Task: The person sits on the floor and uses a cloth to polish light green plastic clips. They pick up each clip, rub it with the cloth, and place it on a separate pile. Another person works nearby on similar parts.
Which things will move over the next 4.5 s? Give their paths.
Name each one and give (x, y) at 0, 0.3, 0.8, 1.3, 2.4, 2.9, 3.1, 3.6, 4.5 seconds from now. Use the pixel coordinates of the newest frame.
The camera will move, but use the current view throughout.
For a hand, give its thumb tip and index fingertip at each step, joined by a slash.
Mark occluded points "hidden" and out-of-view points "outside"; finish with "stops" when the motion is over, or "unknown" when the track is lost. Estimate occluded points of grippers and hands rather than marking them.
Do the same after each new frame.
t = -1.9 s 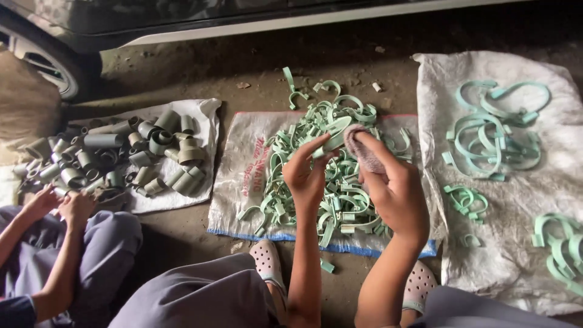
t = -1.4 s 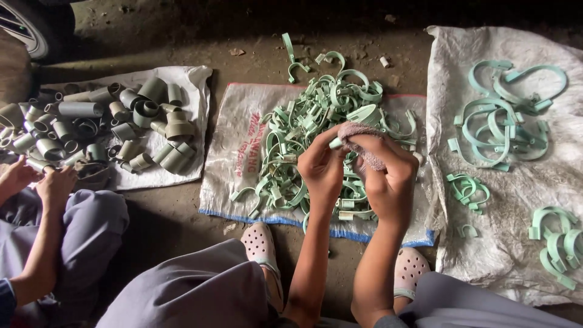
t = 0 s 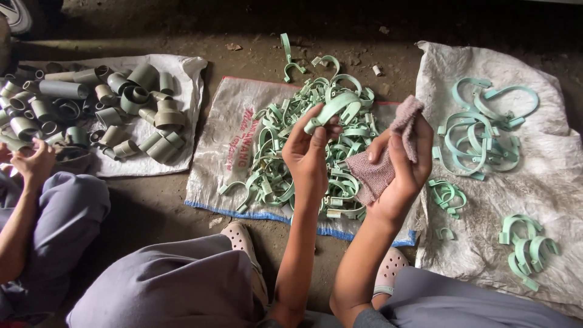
pinkish cloth: (384, 155) (378, 134) (380, 136) (376, 150) (356, 151) (306, 149) (311, 148) (301, 169) (309, 160)
light green plastic clip: (335, 108) (323, 103) (338, 105) (343, 117) (298, 120) (302, 120) (302, 120) (299, 120) (324, 112)
left hand: (322, 127)/(318, 107) (297, 127)/(302, 104) (316, 122)/(310, 94) (335, 133)/(311, 93) (278, 131)/(276, 115) (285, 128)/(282, 118) (287, 125)/(284, 116) (284, 133)/(281, 117) (312, 119)/(309, 113)
right hand: (394, 134)/(405, 107) (378, 127)/(398, 101) (369, 129)/(404, 104) (379, 123)/(377, 106) (356, 138)/(360, 113) (314, 141)/(299, 128) (321, 139)/(309, 127) (315, 143)/(307, 129) (301, 151)/(302, 131)

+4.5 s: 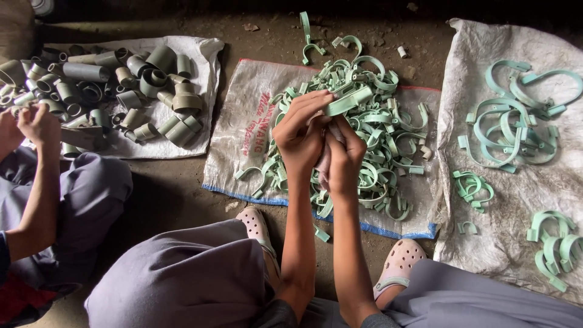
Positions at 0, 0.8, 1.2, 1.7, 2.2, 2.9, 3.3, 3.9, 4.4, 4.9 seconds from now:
pinkish cloth: (328, 150) (373, 143) (396, 120) (414, 121) (426, 136) (338, 147) (335, 99) (340, 93) (359, 99) (354, 96)
light green plastic clip: (347, 100) (331, 100) (347, 102) (373, 90) (383, 121) (336, 112) (338, 110) (341, 104) (349, 104) (348, 103)
left hand: (333, 107)/(331, 100) (314, 105)/(316, 89) (334, 106)/(341, 91) (369, 125)/(388, 108) (357, 122)/(369, 110) (327, 116)/(329, 111) (330, 112)/(331, 104) (321, 110)/(322, 98) (336, 111)/(338, 97) (341, 110)/(339, 97)
right hand: (320, 141)/(321, 120) (377, 133)/(370, 112) (383, 115)/(428, 85) (404, 110)/(447, 91) (435, 122)/(477, 101) (327, 139)/(327, 106) (336, 122)/(329, 103) (340, 115)/(330, 129) (361, 110)/(355, 116) (355, 111)/(354, 108)

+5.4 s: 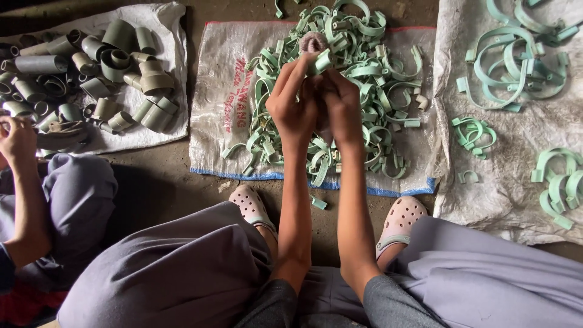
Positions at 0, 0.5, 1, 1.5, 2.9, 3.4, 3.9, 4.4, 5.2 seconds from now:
pinkish cloth: (313, 53) (364, 63) (368, 78) (352, 78) (356, 83) (349, 86) (344, 98) (334, 86) (324, 80)
light green plastic clip: (321, 62) (322, 65) (319, 69) (318, 57) (355, 58) (351, 63) (333, 66) (312, 72) (318, 60)
left hand: (310, 71)/(309, 54) (308, 74)/(296, 51) (306, 76)/(300, 51) (308, 77)/(303, 51) (340, 77)/(336, 50) (332, 77)/(331, 64) (301, 72)/(303, 60) (302, 71)/(303, 62) (292, 70)/(294, 61)
right hand: (340, 65)/(345, 50) (369, 65)/(389, 23) (383, 73)/(387, 32) (355, 79)/(349, 60) (326, 64)/(318, 51) (332, 66)/(323, 55) (348, 95)/(331, 78) (317, 73)/(309, 65) (308, 77)/(301, 68)

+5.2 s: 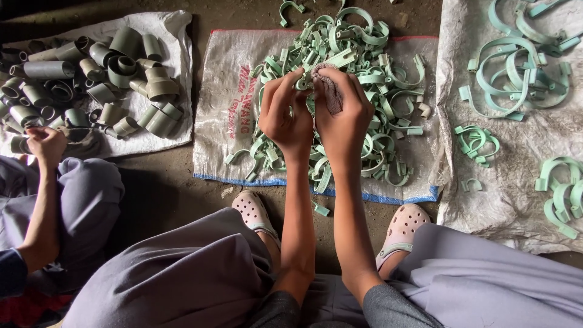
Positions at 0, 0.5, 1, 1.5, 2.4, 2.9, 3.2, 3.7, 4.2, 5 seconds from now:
pinkish cloth: (328, 89) (329, 89) (333, 88) (328, 93) (342, 108) (316, 118) (351, 112) (380, 91) (391, 98) (420, 133)
light green plastic clip: (322, 70) (326, 74) (325, 73) (320, 76) (313, 74) (312, 72) (286, 74) (344, 103) (335, 81) (401, 83)
left hand: (296, 80)/(299, 70) (301, 81)/(302, 74) (303, 85)/(301, 76) (294, 82)/(294, 74) (296, 82)/(287, 68) (294, 82)/(283, 70) (274, 79)/(274, 64) (327, 91)/(324, 59) (310, 81)/(299, 53) (372, 91)/(372, 71)
right hand: (312, 86)/(306, 78) (306, 86)/(301, 79) (320, 78)/(315, 71) (311, 81)/(310, 72) (335, 72)/(332, 70) (329, 82)/(327, 82) (369, 81)/(362, 86) (383, 77)/(386, 76) (393, 73)/(384, 83) (411, 96)/(407, 89)

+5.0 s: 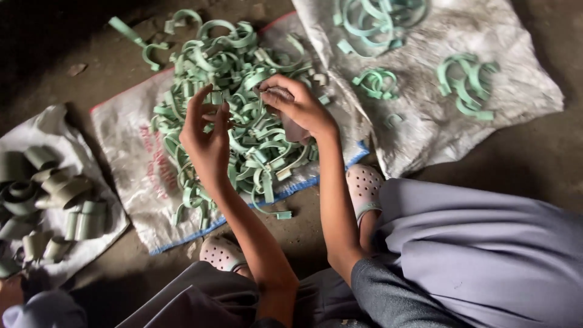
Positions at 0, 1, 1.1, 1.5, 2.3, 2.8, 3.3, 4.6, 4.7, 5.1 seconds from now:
pinkish cloth: (291, 117) (331, 105) (326, 109) (315, 101) (233, 123) (166, 180) (189, 229) (237, 164) (244, 167) (185, 166)
light green plastic clip: (255, 80) (373, 82) stops
large light green plastic clip: (189, 211) (189, 211) (189, 211) (189, 211) (189, 211) (189, 211) (189, 211) (163, 53) (171, 28) (84, 26)
left hand: (224, 105)/(210, 89) (282, 100)/(264, 69) (270, 109)/(252, 80) (203, 137)/(190, 106) (185, 128)/(163, 108) (260, 113)/(248, 89) (246, 129)/(230, 104) (55, 223)/outside (74, 236)/outside (17, 159)/outside
right hand: (260, 91)/(258, 85) (342, 83)/(340, 82) (332, 83)/(338, 71) (316, 108)/(310, 98) (236, 128)/(224, 117) (173, 185)/(153, 179) (199, 225)/(190, 233) (229, 108)/(204, 88) (232, 98)/(210, 72) (121, 104)/(86, 62)

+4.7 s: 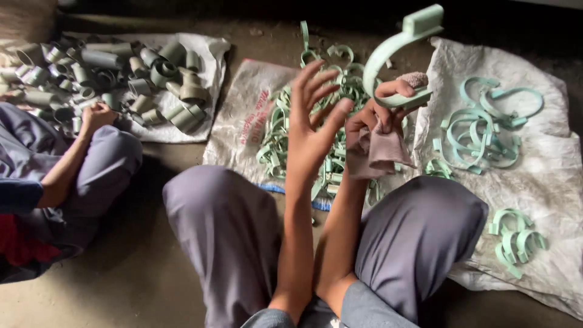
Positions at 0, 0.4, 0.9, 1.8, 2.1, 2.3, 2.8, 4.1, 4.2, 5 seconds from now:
pinkish cloth: (381, 144) (370, 117) (354, 82) (365, 77) (363, 76) (354, 72) (348, 74) (348, 79) (359, 89) (364, 89)
large light green plastic clip: (383, 56) (357, 30) (342, 84) (351, 90) (351, 93) (347, 91) (341, 92) (338, 89) (343, 86) (363, 93)
left hand: (350, 103)/(317, 60) (359, 64)/(353, 46) (336, 73)/(333, 59) (341, 76)/(341, 58) (342, 77)/(342, 61) (338, 78)/(338, 62) (338, 75)/(338, 58) (339, 76)/(338, 59) (337, 75)/(336, 59) (348, 75)/(345, 46)
right hand: (410, 106)/(414, 88) (377, 72)/(381, 48) (358, 73)/(348, 56) (377, 74)/(369, 52) (376, 69)/(368, 50) (362, 70)/(353, 50) (354, 70)/(345, 49) (361, 77)/(348, 56) (369, 78)/(358, 63) (370, 61)/(373, 54)

